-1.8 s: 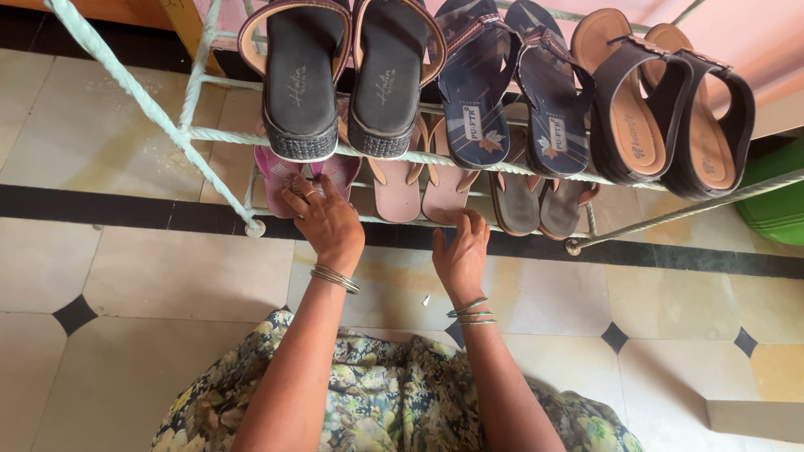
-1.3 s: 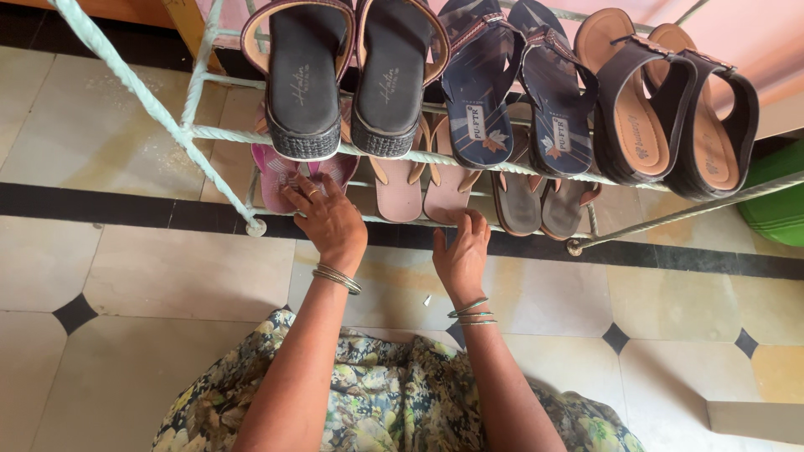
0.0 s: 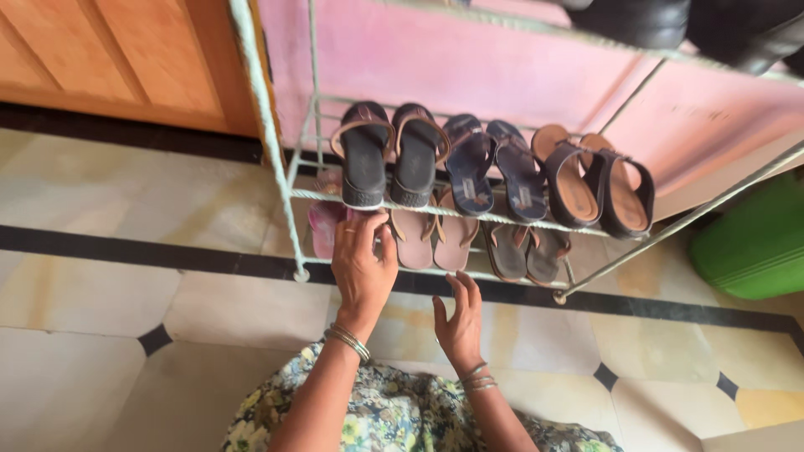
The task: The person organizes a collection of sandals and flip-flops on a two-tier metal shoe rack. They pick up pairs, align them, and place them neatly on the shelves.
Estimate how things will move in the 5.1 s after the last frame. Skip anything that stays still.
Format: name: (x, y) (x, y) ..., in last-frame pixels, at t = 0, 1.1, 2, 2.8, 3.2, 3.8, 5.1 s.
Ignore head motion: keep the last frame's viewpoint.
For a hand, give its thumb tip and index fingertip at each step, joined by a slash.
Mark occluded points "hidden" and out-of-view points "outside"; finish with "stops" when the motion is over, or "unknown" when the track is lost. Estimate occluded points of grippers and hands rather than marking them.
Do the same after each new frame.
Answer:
black sandal with maroon strap: (416, 153) (404, 204) (538, 310) (569, 324) (560, 323) (563, 319) (666, 360)
black sandal with maroon strap: (363, 153) (363, 153) (363, 153) (363, 153) (363, 153) (378, 147) (536, 311)
left hand: (387, 230)/(384, 215) (395, 260)/(404, 239) (470, 357)/(472, 312) (443, 275)/(438, 264) (391, 221)/(384, 209) (378, 182)/(380, 194) (470, 332)/(467, 307)
right hand: (437, 297)/(450, 273) (411, 283)/(409, 249) (484, 354)/(493, 328) (523, 317)/(521, 322) (524, 324)/(539, 339) (510, 318)/(516, 310) (497, 333)/(494, 315)

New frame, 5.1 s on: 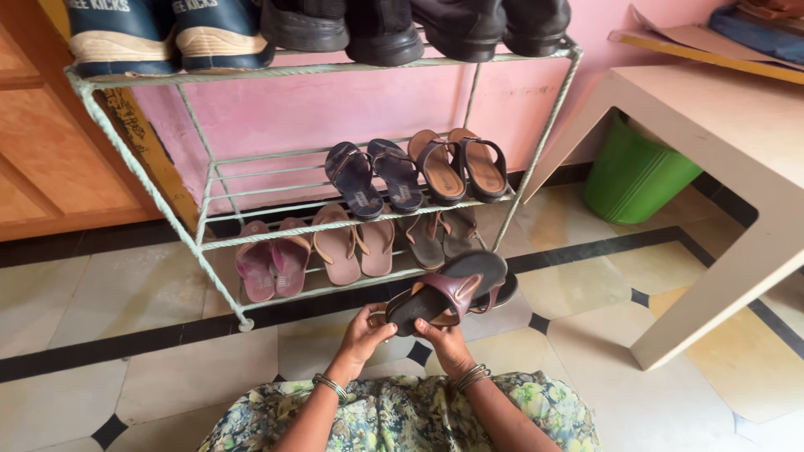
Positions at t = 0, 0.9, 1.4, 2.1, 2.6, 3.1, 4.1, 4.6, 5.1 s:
black sandal with maroon strap: (446, 291) (493, 280) (533, 311) (528, 312) (570, 309) stops
tan-soled sandal with dark strap: (479, 163) (479, 163) (479, 163) (479, 163) (479, 163) (479, 163) (499, 217) (479, 274) (431, 301)
left hand: (395, 327)/(390, 307) (387, 316)/(382, 308) (383, 318)/(378, 311) (378, 302)/(375, 292) (395, 298)/(391, 284) (474, 237)/(472, 231) (483, 278)/(480, 277) (431, 299)/(433, 298) (381, 322)/(384, 323)
right hand: (416, 320)/(416, 307) (487, 289)/(483, 291) (524, 311)/(524, 316) (474, 319)/(488, 299) (493, 272)/(507, 268) (532, 252)/(509, 245) (497, 264)/(497, 252) (451, 302)/(448, 295) (424, 317)/(418, 323)

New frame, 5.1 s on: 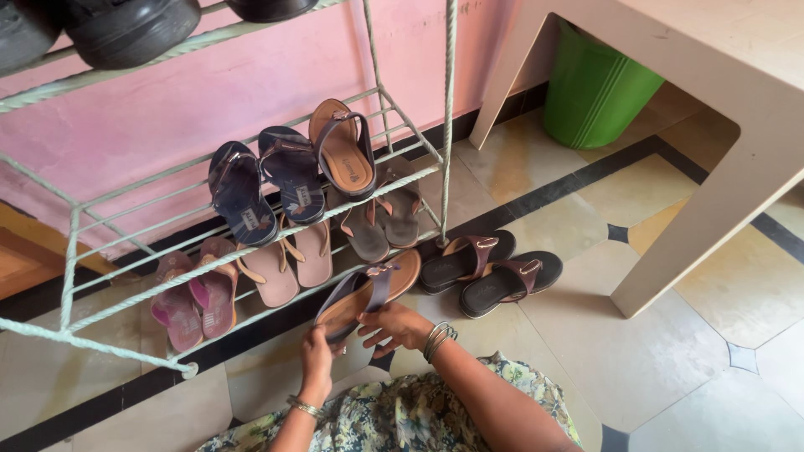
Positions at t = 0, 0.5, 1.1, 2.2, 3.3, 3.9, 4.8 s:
tan-soled sandal with dark strap: (368, 294) (377, 306) (444, 264) (443, 267) (443, 267) (443, 267) hidden
tan-soled sandal with dark strap: (342, 149) (342, 149) (342, 149) (353, 151) (471, 278) (471, 282) (479, 275)
navy blue flip-flop: (291, 173) (291, 173) (291, 173) (291, 173) (291, 173) (293, 179) (439, 259)
left hand: (321, 327)/(328, 325) (346, 341)/(348, 335) (427, 305)/(425, 297) (364, 218)/(375, 229) (422, 304)/(423, 307) (310, 212)/(321, 223) (419, 317)/(412, 309)
right hand: (361, 317)/(361, 320) (416, 267)/(439, 267) (476, 240)/(477, 250) (444, 230)/(433, 228) (499, 232)/(499, 229) (477, 230)/(470, 227) (485, 239)/(478, 244)

